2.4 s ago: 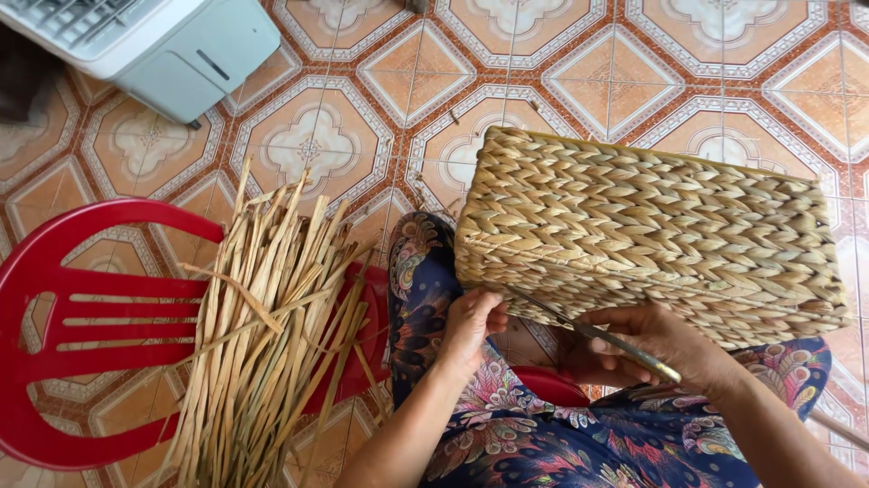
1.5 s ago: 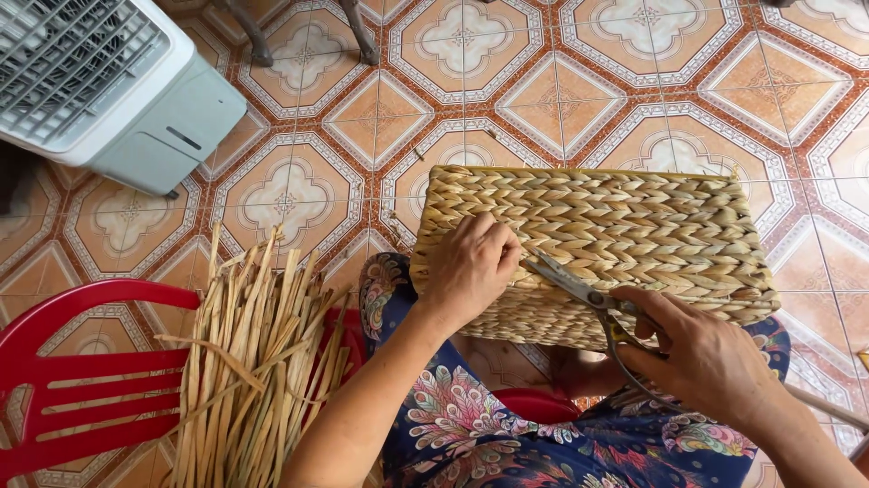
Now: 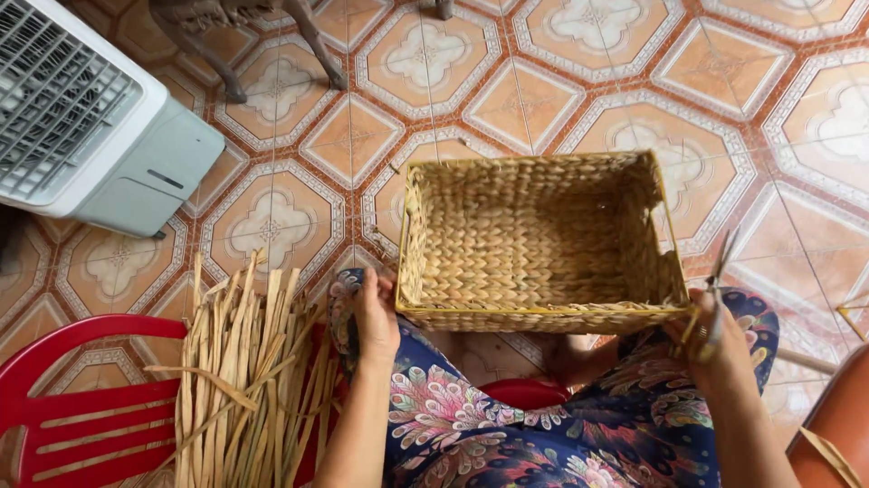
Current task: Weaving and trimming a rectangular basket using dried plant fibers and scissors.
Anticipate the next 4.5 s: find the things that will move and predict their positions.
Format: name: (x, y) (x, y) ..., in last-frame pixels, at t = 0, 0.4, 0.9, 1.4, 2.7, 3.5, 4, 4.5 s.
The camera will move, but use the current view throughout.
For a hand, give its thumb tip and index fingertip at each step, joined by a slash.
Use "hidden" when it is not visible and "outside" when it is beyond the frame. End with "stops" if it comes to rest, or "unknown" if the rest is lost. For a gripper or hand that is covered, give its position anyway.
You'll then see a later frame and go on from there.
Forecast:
rectangular woven basket: (538, 241) (545, 247) (567, 246) (571, 254) (571, 258) (569, 259) stops
metal scissors: (711, 298) (708, 306) (708, 324) (711, 346) (536, 346) (651, 368) (613, 338) (612, 335)
left hand: (367, 273)/(382, 286) (421, 275)/(414, 243) (396, 340)/(390, 297) (396, 341)/(389, 301) (418, 355)/(418, 325) stops
right hand: (708, 296)/(693, 291) (678, 314)/(694, 296) (666, 342)/(685, 298) (677, 346)/(693, 307) (542, 375)/(543, 325) (654, 400)/(661, 355) (623, 360)/(619, 324) (623, 358)/(618, 323)

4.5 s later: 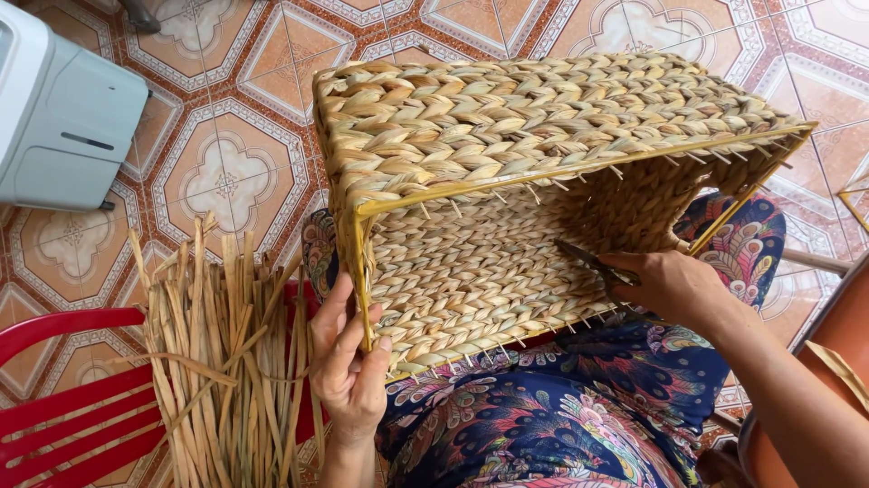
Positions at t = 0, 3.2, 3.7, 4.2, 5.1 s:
rectangular woven basket: (543, 210) (494, 178) stops
metal scissors: (600, 267) hidden hidden hidden outside
left hand: (385, 337)/(374, 309) (249, 358)/(249, 359) (189, 317)/(167, 315) (261, 279)/(258, 268) (501, 248)/(510, 234)

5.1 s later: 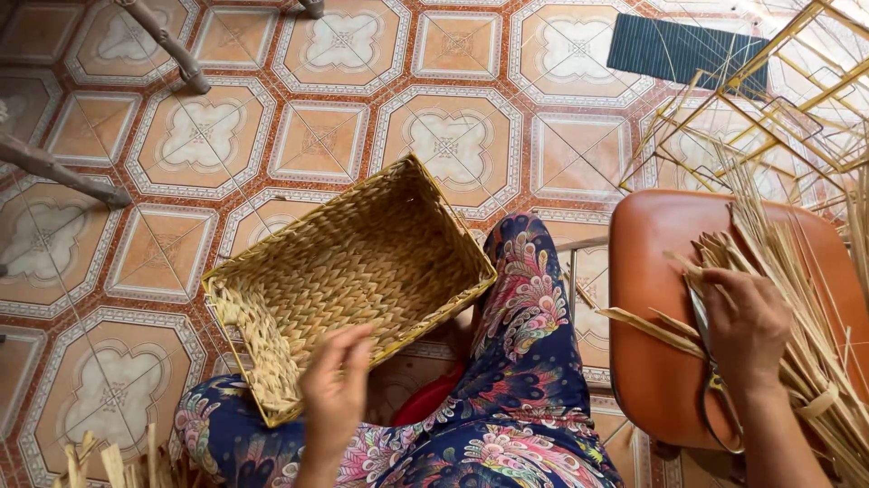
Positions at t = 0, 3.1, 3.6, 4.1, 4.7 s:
rectangular woven basket: (348, 287) (385, 250) (402, 268) (380, 269) (398, 298)
single dried fiber strip: (687, 268) (482, 194) (483, 194) (485, 194) (463, 252)
right hand: (706, 286)/(712, 280) (496, 211)/(485, 217) unknown

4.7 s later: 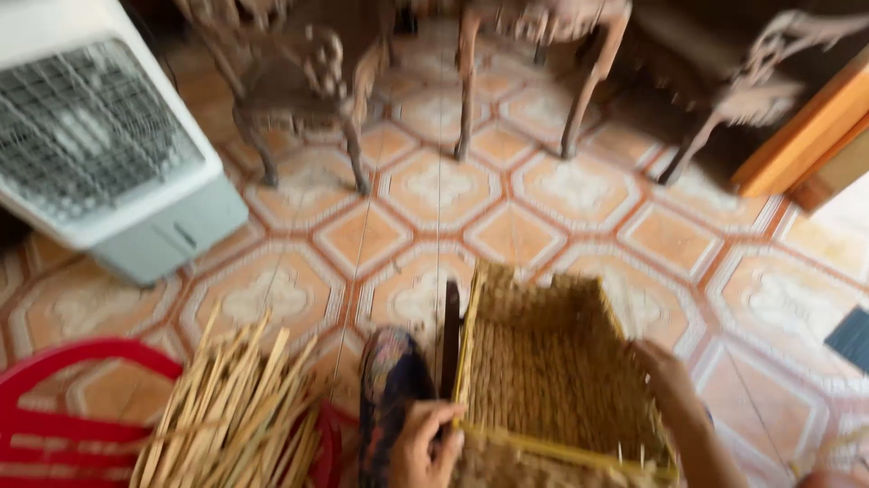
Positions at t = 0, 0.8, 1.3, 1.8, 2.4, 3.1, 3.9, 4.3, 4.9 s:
rectangular woven basket: (557, 386) (568, 368) (567, 367) (572, 371) (568, 387) (569, 391) (569, 365) stops
single dried fiber strip: (621, 399) (531, 468) (519, 472) (513, 466) (502, 468) (489, 454) outside outside outside
left hand: (455, 433)/(458, 401) (486, 431)/(486, 415) (478, 431)/(484, 412) (480, 432)/(486, 409) (479, 427)/(472, 423) (479, 410)/(468, 411) (461, 419)/(465, 413) (468, 426)/(469, 417) (466, 419)/(466, 410)
right hand: (639, 346)/(626, 351) outside/(558, 479) outside/(541, 475) outside/(530, 451) unknown

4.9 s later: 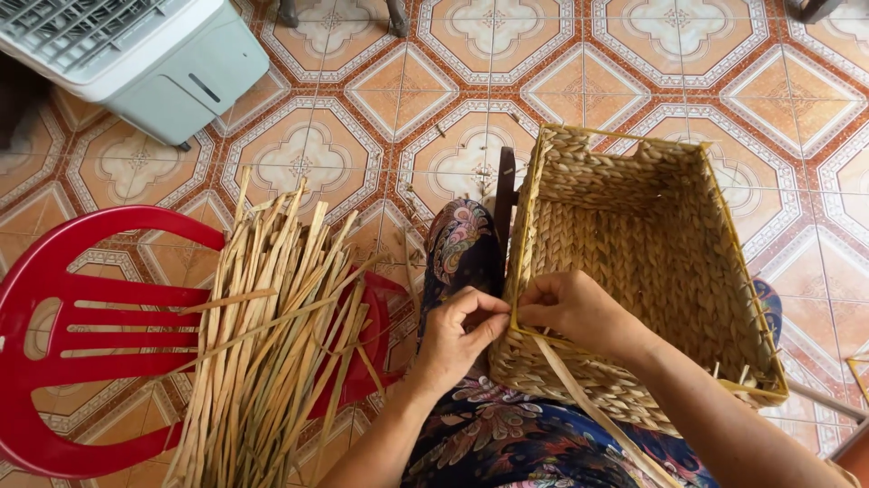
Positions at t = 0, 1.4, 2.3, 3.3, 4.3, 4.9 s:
rectangular woven basket: (635, 271) (649, 281) (631, 311) (655, 280) stops
single dried fiber strip: (581, 400) (475, 385) (559, 136) (554, 247) (543, 255) (538, 254)
left hand: (508, 319)/(508, 310) (517, 327)/(521, 318) (506, 326)/(500, 316) (531, 338)/(521, 321) (530, 334)/(515, 314) (527, 334)/(511, 311)
right hand: (523, 317)/(529, 318) (495, 438)/(467, 408) (606, 144)/(588, 97) (578, 218)/(567, 241) (547, 257)/(543, 281) (535, 266)/(537, 293)

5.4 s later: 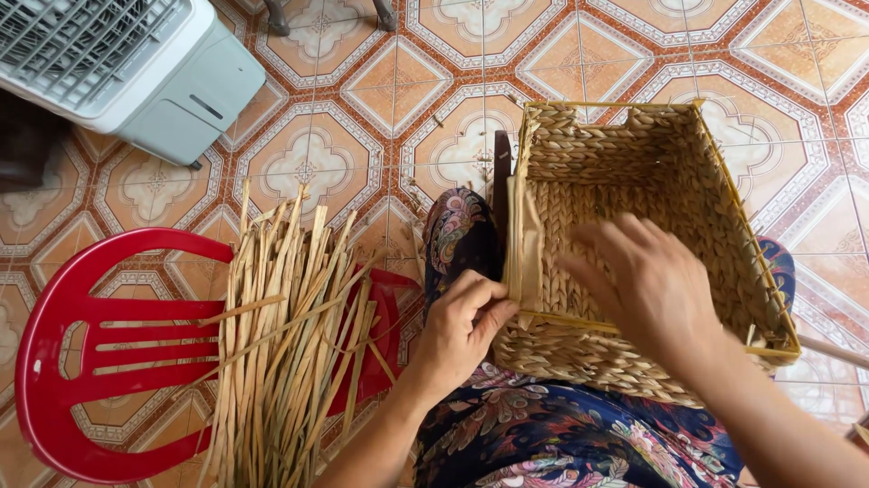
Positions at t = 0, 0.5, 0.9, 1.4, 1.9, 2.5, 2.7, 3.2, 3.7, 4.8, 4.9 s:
single dried fiber strip: (524, 244) (527, 252) (531, 383) (543, 386) (564, 323) (562, 221) (561, 227) (559, 241) (545, 243) (525, 361) (532, 389)
left hand: (515, 309)/(509, 301) (515, 308)/(505, 302) (513, 309)/(503, 305) (509, 306)/(498, 302) (512, 322)/(518, 313) (518, 324)/(525, 307) (526, 322)/(515, 314) (528, 329)/(517, 315) (527, 326)/(507, 301) (519, 318)/(509, 311) (518, 317)/(508, 310)
right hand: (558, 275)/(573, 249) (545, 363)/(528, 343) (566, 434)/(543, 411) (552, 421)/(539, 395) (639, 323)/(618, 313) (577, 162)/(557, 143) (593, 171)/(578, 168) (578, 176)/(568, 209) (559, 183)/(548, 217) (553, 462)/(547, 450) (554, 471)/(543, 458)

